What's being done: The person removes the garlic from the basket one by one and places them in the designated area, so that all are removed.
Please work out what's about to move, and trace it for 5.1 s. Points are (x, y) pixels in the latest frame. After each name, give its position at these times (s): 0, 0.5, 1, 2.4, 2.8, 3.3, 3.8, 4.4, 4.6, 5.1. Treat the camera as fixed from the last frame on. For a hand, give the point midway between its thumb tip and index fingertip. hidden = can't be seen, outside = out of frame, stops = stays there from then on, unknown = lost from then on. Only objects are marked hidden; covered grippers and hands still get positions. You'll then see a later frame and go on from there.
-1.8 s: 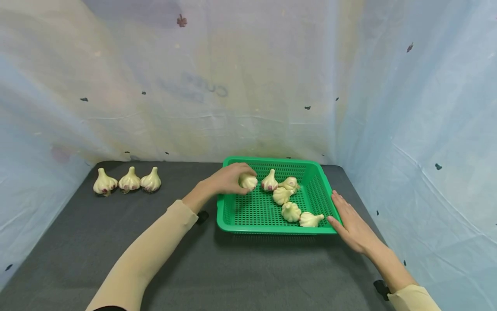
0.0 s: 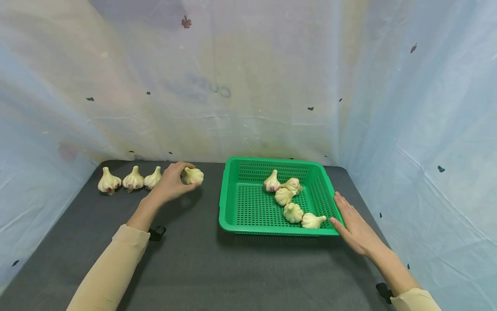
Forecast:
garlic bulb: (194, 176) (181, 185) (176, 184) stops
left hand: (192, 177) (179, 184) (174, 182) (171, 177) (174, 170) (193, 167) (227, 181) (263, 203) (270, 208) (284, 212)

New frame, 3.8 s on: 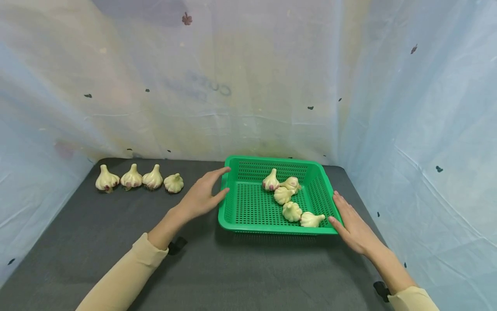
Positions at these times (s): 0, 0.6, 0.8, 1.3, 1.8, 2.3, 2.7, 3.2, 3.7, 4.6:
garlic bulb: (292, 212) (292, 212) (292, 212) (292, 212) (292, 212) (286, 219) (285, 219) (285, 218) (284, 213) (280, 196)
left hand: (226, 180) (262, 202) (269, 207) (283, 211) (283, 213) (282, 220) (282, 220) (282, 219) (282, 211) (277, 195)

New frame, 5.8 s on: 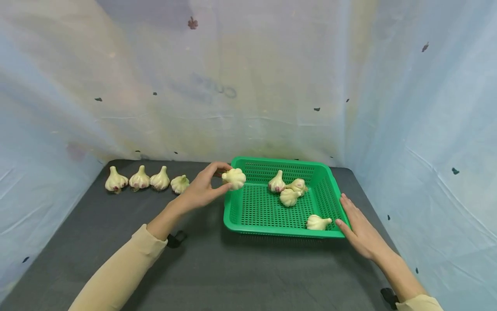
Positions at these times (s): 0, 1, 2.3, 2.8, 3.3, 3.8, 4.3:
garlic bulb: (235, 179) (159, 190) (99, 211) (98, 208) (99, 210) (100, 215) (99, 216)
left hand: (229, 178) (151, 189) (88, 206) (90, 205) (92, 205) stops

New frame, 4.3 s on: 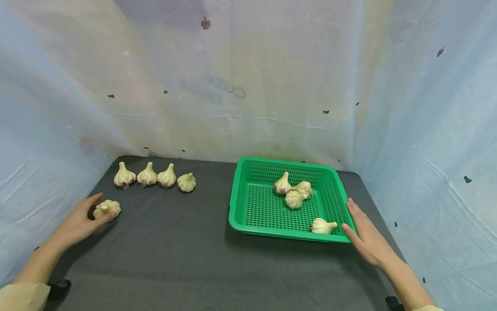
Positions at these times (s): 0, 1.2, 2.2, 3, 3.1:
left hand: (102, 202) (187, 179) (270, 211) (312, 210) (314, 211)

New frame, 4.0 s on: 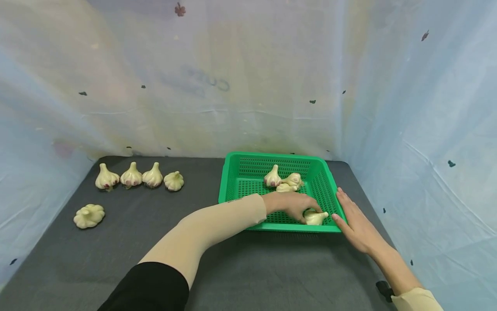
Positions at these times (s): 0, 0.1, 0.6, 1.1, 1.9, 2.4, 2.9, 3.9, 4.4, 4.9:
garlic bulb: (315, 219) (314, 218) (314, 216) (313, 211) (308, 200) (298, 191) (271, 179) (181, 177) (145, 186) (124, 198)
left hand: (312, 221) (312, 221) (311, 219) (310, 213) (305, 205) (296, 195) (269, 183) (178, 179) (141, 187) (120, 200)

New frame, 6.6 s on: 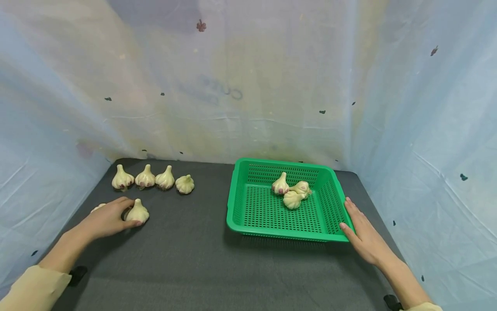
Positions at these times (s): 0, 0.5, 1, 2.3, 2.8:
left hand: (135, 215) (137, 215) (143, 204) (242, 173) (282, 170)

